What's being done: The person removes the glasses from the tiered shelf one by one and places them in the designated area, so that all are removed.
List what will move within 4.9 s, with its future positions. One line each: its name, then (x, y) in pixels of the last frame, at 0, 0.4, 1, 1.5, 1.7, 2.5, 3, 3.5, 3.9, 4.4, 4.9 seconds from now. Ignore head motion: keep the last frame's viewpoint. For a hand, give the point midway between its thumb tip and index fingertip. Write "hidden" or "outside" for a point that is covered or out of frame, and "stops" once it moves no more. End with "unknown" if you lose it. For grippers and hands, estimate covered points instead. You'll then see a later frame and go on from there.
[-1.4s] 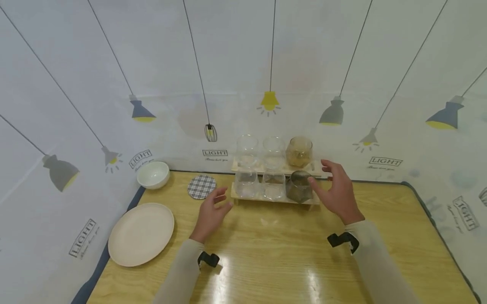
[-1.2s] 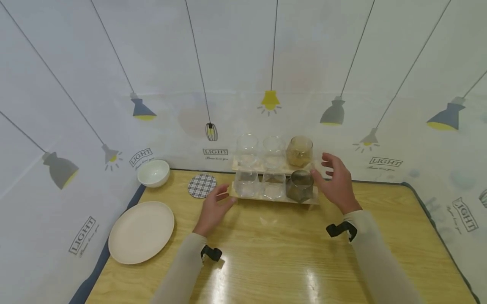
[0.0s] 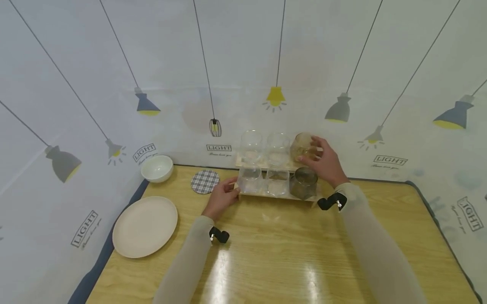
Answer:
amber faceted glass: (304, 148) (309, 148) (322, 154) (336, 164) (341, 168) (344, 180) stops
right hand: (303, 146) (308, 148) (322, 153) (337, 163) (341, 167) (343, 176) (341, 177) (346, 174) (350, 170) (335, 163) (305, 152)

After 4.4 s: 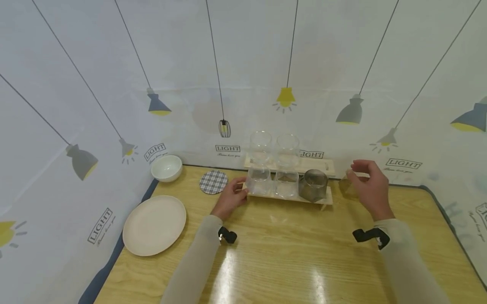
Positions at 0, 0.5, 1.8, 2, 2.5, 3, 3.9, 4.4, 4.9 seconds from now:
clear faceted glass: (288, 149) (288, 149) (290, 150) (295, 147) (316, 145) (343, 151) (388, 167) (390, 184) (386, 187)
right hand: (346, 166) (315, 154) (288, 147) (293, 145) (314, 142) (340, 147) (386, 162) (390, 176) (386, 182)

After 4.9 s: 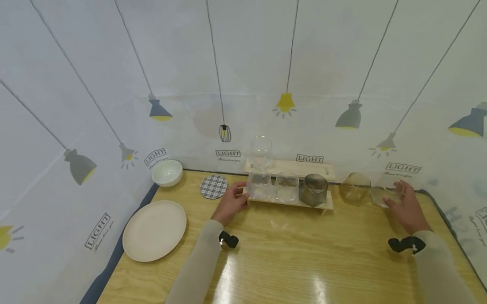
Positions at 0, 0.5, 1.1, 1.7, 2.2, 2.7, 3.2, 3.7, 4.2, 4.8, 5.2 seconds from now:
clear faceted glass: (261, 151) (261, 151) (261, 151) (261, 151) (261, 151) (261, 151) (261, 151) (261, 151) (266, 149) (297, 141) (325, 146)
right hand: (386, 185) (387, 184) (393, 174) (363, 168) (326, 161) (294, 152) (272, 149) (262, 149) (264, 147) (295, 140) (322, 143)

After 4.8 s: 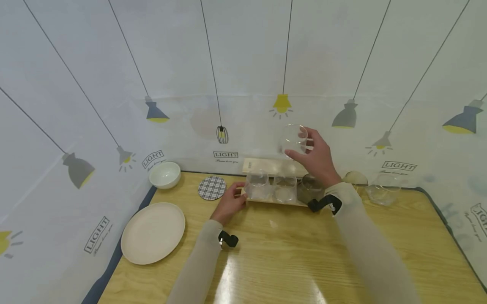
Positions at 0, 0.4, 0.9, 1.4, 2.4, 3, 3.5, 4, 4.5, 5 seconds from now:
clear faceted glass: (294, 141) (321, 145) (354, 165) (394, 175) (426, 190) (418, 192) stops
right hand: (291, 140) (319, 143) (349, 161) (389, 169) (421, 183) (416, 191) (415, 192) (420, 193) (392, 190) (363, 184)

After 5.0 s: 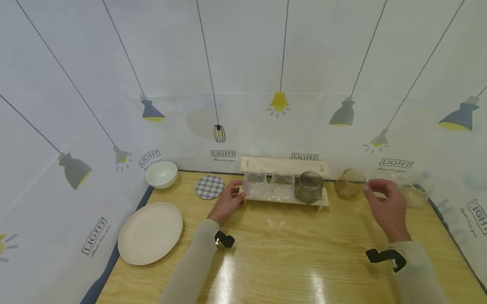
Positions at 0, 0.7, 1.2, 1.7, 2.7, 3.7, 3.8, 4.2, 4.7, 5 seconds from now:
smoky gray faceted glass: (308, 187) (308, 187) (308, 187) (309, 187) (322, 189) (352, 204) (353, 204) stops
right hand: (361, 182) (318, 178) (306, 182) (306, 183) (319, 184) (347, 197) (349, 198) (351, 200) (353, 200) (357, 199)

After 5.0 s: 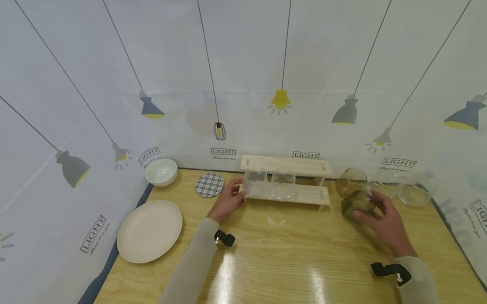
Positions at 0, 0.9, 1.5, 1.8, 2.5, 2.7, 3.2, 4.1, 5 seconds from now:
clear faceted glass: (283, 184) (283, 184) (283, 184) (283, 184) (283, 184) (284, 185) (290, 189) (322, 198) (395, 201)
right hand: (359, 199) (354, 189) (309, 184) (294, 182) (283, 181) (284, 182) (290, 186) (323, 195) (396, 194)

